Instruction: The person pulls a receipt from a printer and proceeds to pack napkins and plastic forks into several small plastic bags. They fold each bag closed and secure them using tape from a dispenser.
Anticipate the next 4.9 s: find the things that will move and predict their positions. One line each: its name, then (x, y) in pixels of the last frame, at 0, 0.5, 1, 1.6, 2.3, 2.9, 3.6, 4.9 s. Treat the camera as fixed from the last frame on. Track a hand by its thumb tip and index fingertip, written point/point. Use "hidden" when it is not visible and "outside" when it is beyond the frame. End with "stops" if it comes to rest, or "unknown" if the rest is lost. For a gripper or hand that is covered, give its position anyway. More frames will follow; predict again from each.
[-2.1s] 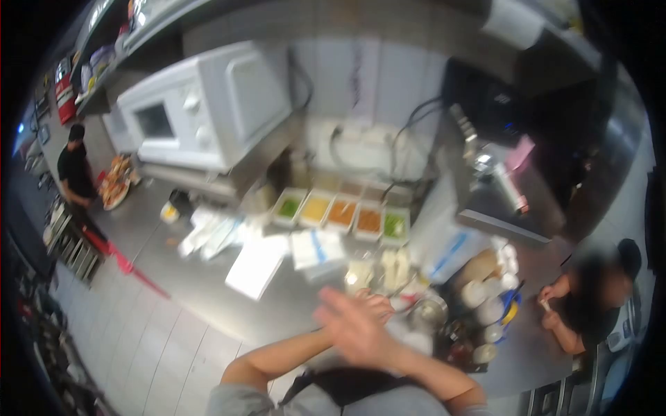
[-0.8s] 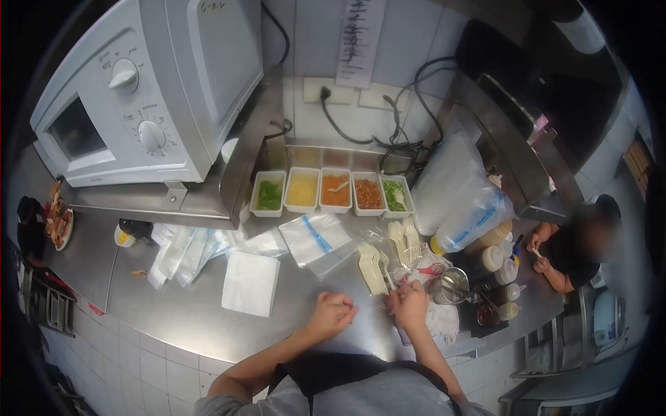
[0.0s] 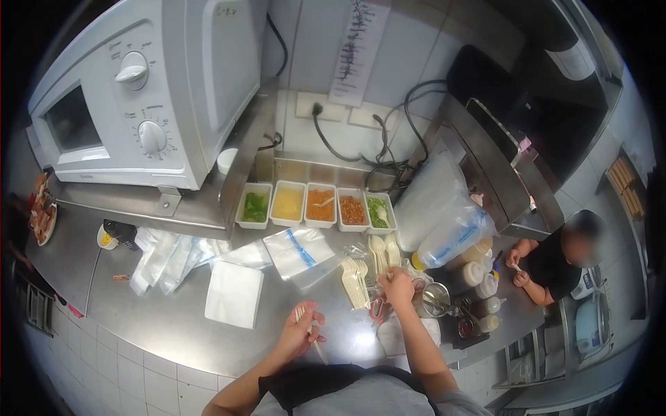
cream plastic fork: (310, 333) (310, 334) (313, 347) (308, 338) (320, 346) (328, 337) (306, 322) (297, 338)
cream plastic spoon: (392, 255) (390, 261) (397, 268) (401, 297) (329, 337) (330, 330) (306, 316) (297, 335)
stack of white napkins: (234, 294) (234, 294) (234, 294) (234, 294) (234, 294) (230, 297) (301, 325) (294, 342)
single white napkin: (234, 294) (234, 294) (234, 294) (234, 294) (234, 294) (232, 296) (303, 319) (301, 329)
left hand: (309, 309)/(316, 305) (306, 310)/(318, 304) (303, 316)/(315, 303) (295, 311)/(311, 296) (331, 332)/(327, 317) (251, 287)/(224, 268) (291, 329)/(265, 306) (294, 351)/(295, 347)
right hand: (385, 277)/(389, 274) (390, 275)/(392, 274) (399, 277)/(400, 269) (431, 296)/(433, 290) (326, 357)/(317, 354) (338, 345)/(334, 344) (319, 335)/(312, 322) (308, 335)/(295, 326)

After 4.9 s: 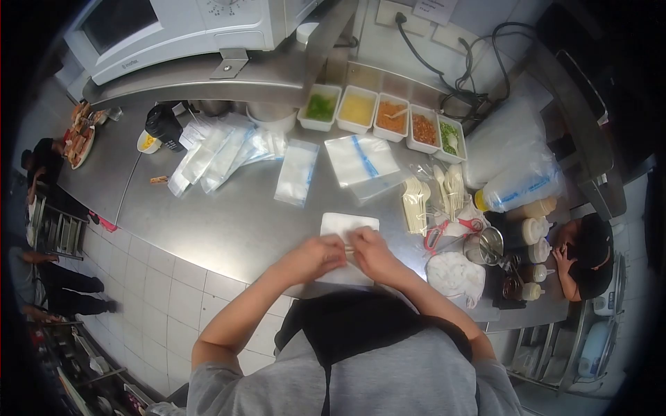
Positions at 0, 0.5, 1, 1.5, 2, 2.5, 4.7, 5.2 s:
single white napkin: (349, 244) (341, 242) (348, 251) (343, 239) (367, 238) (444, 247) hidden hidden
left hand: (341, 265)/(342, 261) (326, 207)/(329, 191) (330, 249)/(336, 238) (332, 239)/(330, 234) (349, 230)/(347, 226) (436, 284)/(447, 275) unknown
right hand: (359, 250)/(347, 238) (357, 246)/(344, 231) (353, 251)/(343, 235) (359, 242)/(363, 237) (385, 262)/(375, 259) (442, 288)/(434, 274) unknown

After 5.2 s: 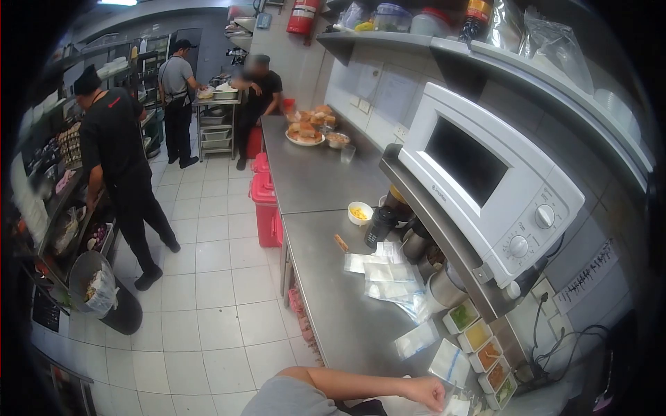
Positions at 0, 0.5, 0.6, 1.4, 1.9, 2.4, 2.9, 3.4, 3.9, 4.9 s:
single white napkin: hidden hidden hidden (436, 407) (423, 402) (412, 397) (403, 392) (392, 395) (388, 391) (387, 366)
clear plastic bag with blue stripe: (450, 365) (435, 389) (431, 394) (417, 379) (435, 385) (451, 405) (391, 393) (390, 392) (392, 388) (399, 369)

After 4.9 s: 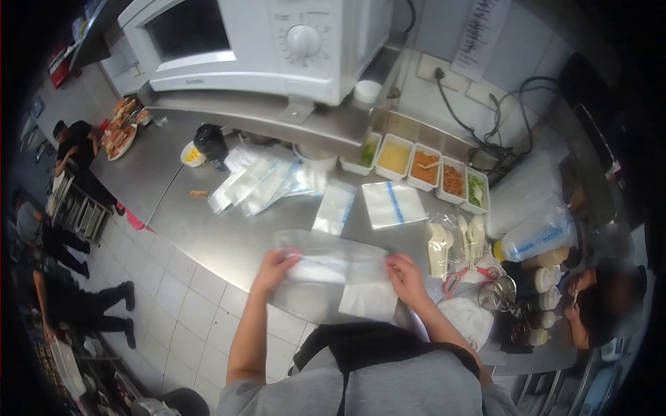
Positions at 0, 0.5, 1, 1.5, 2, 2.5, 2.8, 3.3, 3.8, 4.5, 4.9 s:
stack of white napkins: (369, 295) (386, 256) (418, 224) stops
single white napkin: (316, 271) (303, 272) (329, 278) (329, 279) (327, 278) (320, 281) (332, 300) (337, 300) (331, 287) (391, 268) (337, 270)
clear plastic bag with blue stripe: (335, 260) (320, 271) (344, 267) (344, 267) (342, 268) (337, 271) (350, 287) (349, 286) (352, 277) (402, 251) (356, 274)
left hand: (297, 259)/(298, 253) (284, 257)/(286, 242) (299, 260)/(290, 240) (346, 282)/(346, 257) (346, 283)/(342, 254) (349, 287)/(346, 258) (356, 298)/(351, 271) (326, 275)/(323, 250) (329, 271)/(321, 265) (348, 250)/(348, 238) (310, 302)/(313, 298)
right hand: (383, 278)/(378, 262) (401, 254)/(411, 239) (405, 277)/(405, 276) (377, 285)/(382, 281) (362, 284)/(355, 274) (365, 297)/(359, 280) (397, 294)/(402, 269) (372, 282)/(382, 252) (390, 268)/(392, 261) (427, 234)/(431, 231) (401, 308)/(402, 309)

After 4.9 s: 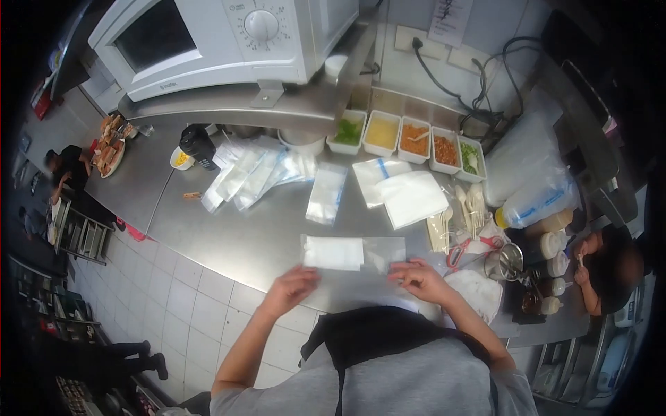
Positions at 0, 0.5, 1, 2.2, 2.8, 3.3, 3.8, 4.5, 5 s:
single white napkin: (334, 253) (339, 259) (340, 257) (348, 276) (391, 255) (388, 271) (396, 259) stops
clear plastic bag with blue stripe: (354, 255) (356, 259) (356, 258) (368, 268) (386, 231) (378, 247) (396, 234) (391, 246) (395, 257)
left hand: (310, 289)/(313, 285) (312, 259)/(312, 259) (307, 247)/(307, 243) (352, 264)/(369, 262) (371, 250)/(384, 223) (403, 243)/(395, 235) (354, 182)/(359, 192) (381, 235)/(386, 238) (371, 238)/(385, 241)
right hand: (404, 286)/(405, 286) (403, 255)/(406, 257) (407, 256)/(406, 249) (399, 249)/(398, 246) (380, 255)/(379, 238) (375, 269)/(377, 254) (384, 259)/(383, 248) (400, 238)/(397, 239) (408, 244)/(403, 243)

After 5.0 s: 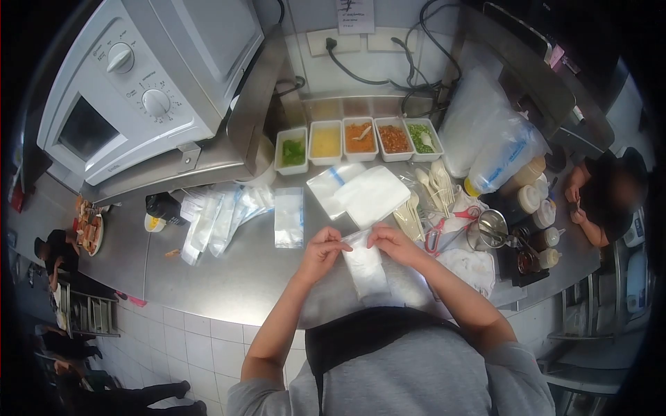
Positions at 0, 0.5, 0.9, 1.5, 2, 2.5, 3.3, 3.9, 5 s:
single white napkin: (366, 268) (369, 271) (385, 268) (434, 252) (498, 244) (530, 234) (556, 195) (555, 198) (437, 276)
clear plastic bag with blue stripe: (365, 262) (367, 265) (381, 261) (431, 250) (498, 241) (529, 233) (554, 196) (553, 200) (437, 274)
small piece of clear tape: hidden hidden hidden hidden (548, 227) (543, 238) (564, 213) (550, 214) (435, 259)
left hand: (338, 250)/(350, 250) (355, 263)/(361, 251) (362, 260)/(364, 241) (411, 267)/(416, 255) (494, 264)/(489, 235) (524, 252)/(523, 233) (548, 222)/(549, 208) (551, 228)/(550, 213) (425, 266)/(419, 262)
right hand: (376, 245)/(370, 246) (374, 252)/(363, 241) (393, 256)/(392, 224) (537, 238)/(537, 217) (552, 228)/(546, 230) (545, 239)/(543, 240) (564, 227)/(565, 212) (555, 213)/(556, 202) (458, 263)/(455, 259)

